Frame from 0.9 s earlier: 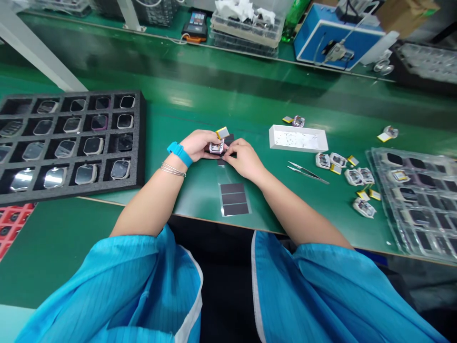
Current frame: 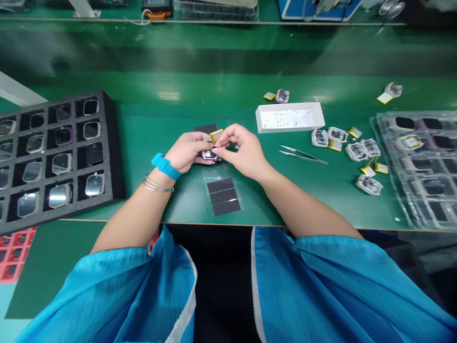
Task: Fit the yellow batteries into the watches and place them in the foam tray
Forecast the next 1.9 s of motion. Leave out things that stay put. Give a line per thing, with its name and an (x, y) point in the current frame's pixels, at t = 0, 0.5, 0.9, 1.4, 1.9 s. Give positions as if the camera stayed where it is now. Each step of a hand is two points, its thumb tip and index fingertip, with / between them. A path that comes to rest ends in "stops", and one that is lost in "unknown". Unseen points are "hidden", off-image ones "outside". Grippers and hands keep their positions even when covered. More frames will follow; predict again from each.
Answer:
left hand: (215, 147)/(213, 144) (215, 148)/(212, 145) (216, 147)/(213, 144) (218, 145)/(218, 140) (217, 146)/(221, 138)
right hand: (212, 150)/(220, 143) (212, 151)/(219, 139) (212, 153)/(214, 143) (216, 137)/(220, 137) (215, 141)/(212, 146)

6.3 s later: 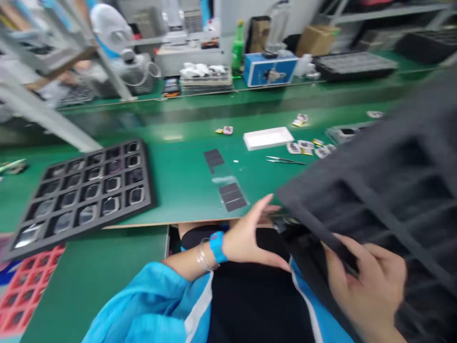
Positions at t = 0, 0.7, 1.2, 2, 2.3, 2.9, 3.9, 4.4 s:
black foam tray: (386, 205) (82, 197) (85, 184) stops
purple watch case with yellow battery: (228, 131) (222, 132) (217, 125) (223, 153) (222, 155) stops
left hand: (294, 278)/(280, 200) (30, 220)/(7, 221) (169, 160)/(147, 141) (227, 157)/(223, 146) (230, 164)/(218, 146) (231, 163)/(217, 148) (226, 159)/(221, 147) (227, 161)/(222, 149)
right hand: (325, 245)/(328, 226) (218, 126)/(223, 124) (213, 126)/(215, 122) (232, 150)/(232, 150) (226, 158)/(226, 159) (226, 160)/(223, 163) (231, 150)/(230, 152) (230, 155)/(230, 157)

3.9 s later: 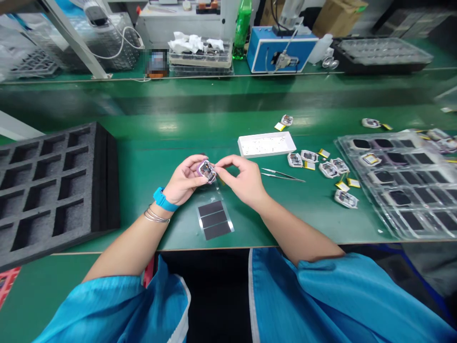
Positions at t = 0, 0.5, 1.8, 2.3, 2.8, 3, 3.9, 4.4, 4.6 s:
purple watch case with yellow battery: (208, 171) (208, 173) (212, 181) (198, 171) (188, 166) (188, 166) (203, 179) stops
left hand: (208, 179)/(205, 159) (211, 183)/(207, 162) (212, 182)/(217, 174) (202, 168)/(202, 165) (190, 163)/(189, 159) (190, 163)/(189, 159) (209, 172)/(208, 170) stops
right hand: (217, 165)/(216, 167) (217, 171)/(216, 174) (215, 170)/(211, 167) (210, 164)/(206, 159) (195, 179)/(194, 181) (196, 181)/(195, 184) (205, 178)/(211, 175) (208, 178)/(206, 182) (209, 177)/(209, 174)

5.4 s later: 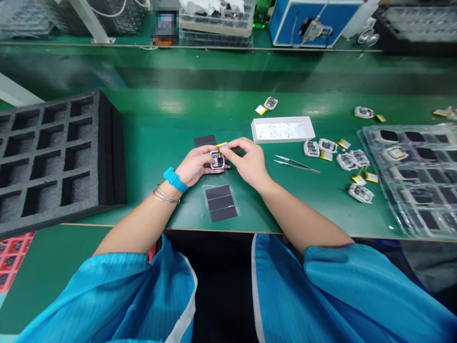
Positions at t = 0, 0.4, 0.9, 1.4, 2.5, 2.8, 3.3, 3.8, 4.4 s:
purple watch case with yellow battery: (218, 160) (217, 160) (214, 162) (207, 150) (212, 160) (212, 160) (212, 161) (219, 158) (214, 153)
left hand: (219, 160)/(222, 153) (222, 152)/(222, 151) (222, 147)/(219, 149) (210, 135)/(208, 137) (223, 146)/(219, 148) (223, 146)/(219, 149) (221, 146)/(218, 149) (224, 159)/(226, 149) (217, 151)/(220, 145)
right hand: (221, 149)/(223, 151) (226, 148)/(227, 145) (219, 158)/(219, 159) (213, 164)/(215, 166) (215, 163)/(226, 153) (216, 163)/(226, 155) (216, 159)/(218, 156) (224, 145)/(226, 147) (217, 157)/(214, 155)

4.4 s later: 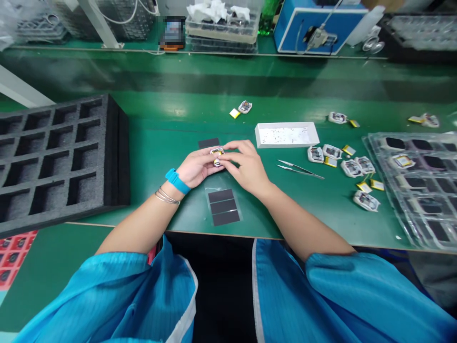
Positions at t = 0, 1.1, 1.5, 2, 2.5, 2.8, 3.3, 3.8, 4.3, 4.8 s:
purple watch case with yellow battery: (217, 156) (86, 188) stops
white watch case with yellow battery: (245, 107) (233, 105) (230, 105) (225, 155) (229, 152) (229, 152) (229, 150) (230, 153) (224, 151) (228, 158)
left hand: (220, 154)/(223, 148) (102, 182)/(81, 177) (96, 170)/(88, 166) (230, 158)/(232, 143) (236, 175)/(228, 146) (237, 173)/(226, 145) (235, 165)/(223, 142) (229, 159)/(225, 145) (226, 154)/(221, 145) (230, 156)/(228, 152)

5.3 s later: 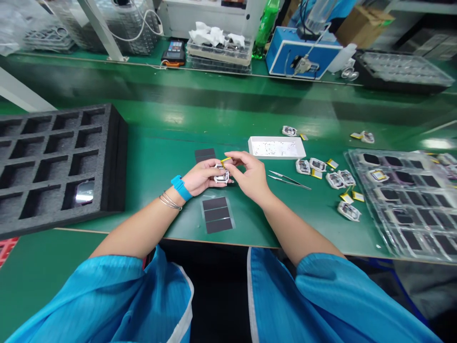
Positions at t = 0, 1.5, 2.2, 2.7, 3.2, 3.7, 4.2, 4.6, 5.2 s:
white watch case with yellow battery: (221, 174) (206, 158) (212, 169) (211, 169) (213, 169) (214, 169) (213, 162) (217, 162) (147, 158)
white watch case with yellow battery: (289, 131) (289, 131) (289, 131) (289, 131) (289, 131) (289, 131) (289, 131) (289, 131) (253, 129)
clear sheet of black adhesive pads: (214, 196) (217, 185) (214, 195) stops
left hand: (229, 171)/(226, 167) (209, 154)/(207, 150) (217, 163)/(218, 160) (217, 164)/(217, 161) (218, 165)/(218, 161) (222, 169)/(221, 162) (215, 160)/(218, 154) (224, 168)/(222, 155) (147, 160)/(147, 138)
right hand: (227, 163)/(224, 154) (221, 161)/(222, 164) (215, 168)/(223, 162) (215, 170)/(218, 168) (218, 160)/(221, 160) (219, 159)/(217, 159) (215, 164)/(210, 168) (215, 172)/(214, 151) (250, 128)/(252, 120)

